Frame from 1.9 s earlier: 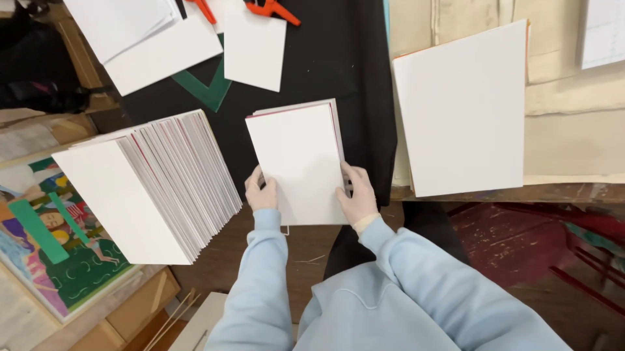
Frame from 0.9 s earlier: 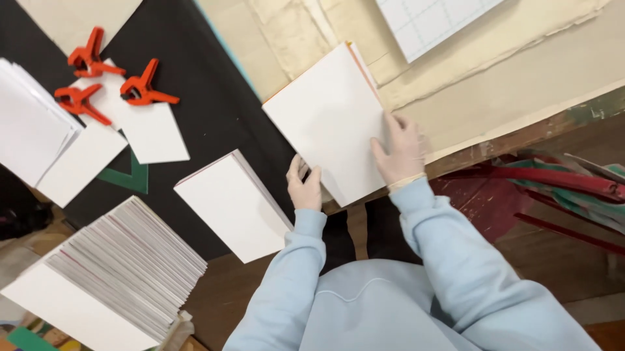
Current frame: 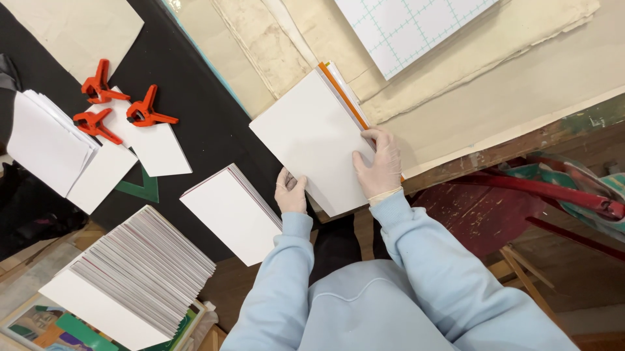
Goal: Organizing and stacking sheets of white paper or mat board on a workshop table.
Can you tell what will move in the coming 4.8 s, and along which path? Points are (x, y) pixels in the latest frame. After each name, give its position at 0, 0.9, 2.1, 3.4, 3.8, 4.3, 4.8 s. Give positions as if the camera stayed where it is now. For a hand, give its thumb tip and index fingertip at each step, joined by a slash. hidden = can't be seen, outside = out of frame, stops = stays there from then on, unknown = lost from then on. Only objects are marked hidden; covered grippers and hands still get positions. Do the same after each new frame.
white board bundle with orange edge: (314, 139) (296, 153) (232, 220) (232, 220) (232, 220) (232, 220) hidden
white board bundle with yellow edge: hidden (348, 112) (348, 112) (318, 143) (317, 145) (301, 164) (236, 232)
left hand: (304, 177)/(288, 165) (286, 185)/(270, 176) (284, 210)/(275, 193) (316, 179)/(294, 168) (315, 178)/(296, 167) (296, 185)/(285, 173) (217, 259)/(205, 251)
right hand: (356, 154)/(366, 135) (343, 174)/(345, 147) (326, 195)/(327, 174) (364, 163)/(379, 135) (365, 164)/(376, 139) (350, 208)/(343, 181) (253, 262)/(240, 242)

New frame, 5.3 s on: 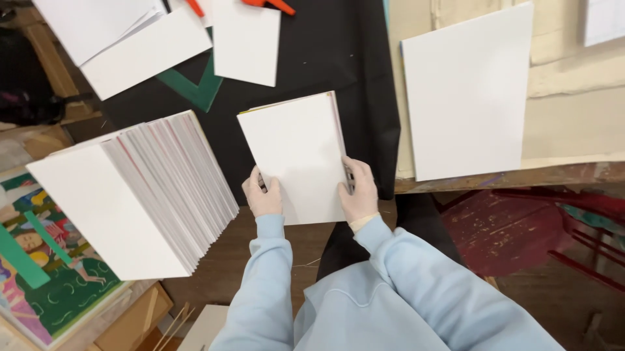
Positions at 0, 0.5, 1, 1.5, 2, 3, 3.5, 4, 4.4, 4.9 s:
short stack of white boards: (344, 136) (344, 136) (344, 136) (344, 136) (344, 136) (344, 136) (344, 136) (316, 174) (320, 181) (300, 171)
white board bundle with dark red edge: (469, 96) (469, 96) (443, 92) (442, 96) (446, 105) (313, 176) (320, 167) (328, 165) (334, 173) (327, 175)
left hand: (275, 178)/(261, 164) (435, 152)/(411, 127) (447, 128)/(414, 114) (436, 128)/(409, 118) (424, 132)/(402, 114) (272, 203)/(261, 188) (283, 182)/(264, 170) (298, 181)/(283, 168) (293, 182)/(279, 168) (269, 207)/(247, 175)
right hand: (342, 183)/(345, 156) (499, 153)/(541, 127) (537, 128)/(579, 99) (548, 128)/(589, 100) (536, 133)/(554, 102) (335, 207)/(340, 186) (346, 190)/(365, 170) (334, 187)/(364, 162) (337, 188)/(357, 163) (320, 208)/(330, 175)

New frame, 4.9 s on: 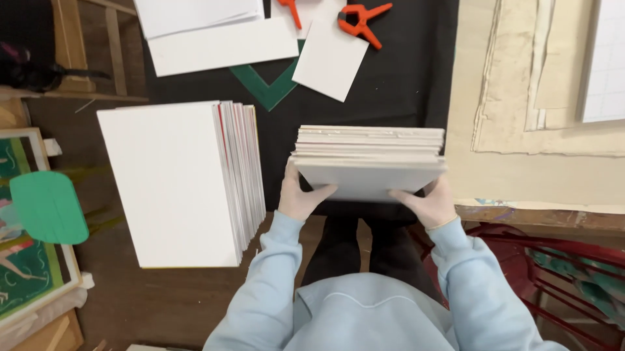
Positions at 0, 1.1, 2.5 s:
short stack of white boards: (368, 161) (369, 185) (378, 186)
white board bundle with dark red edge: (368, 179) (366, 211) (375, 214)
left hand: (335, 189)/(314, 155) (334, 185)/(293, 148) (336, 179)/(304, 149)
right hand: (392, 197)/(401, 169) (382, 172)/(405, 148) (387, 178)/(410, 154)

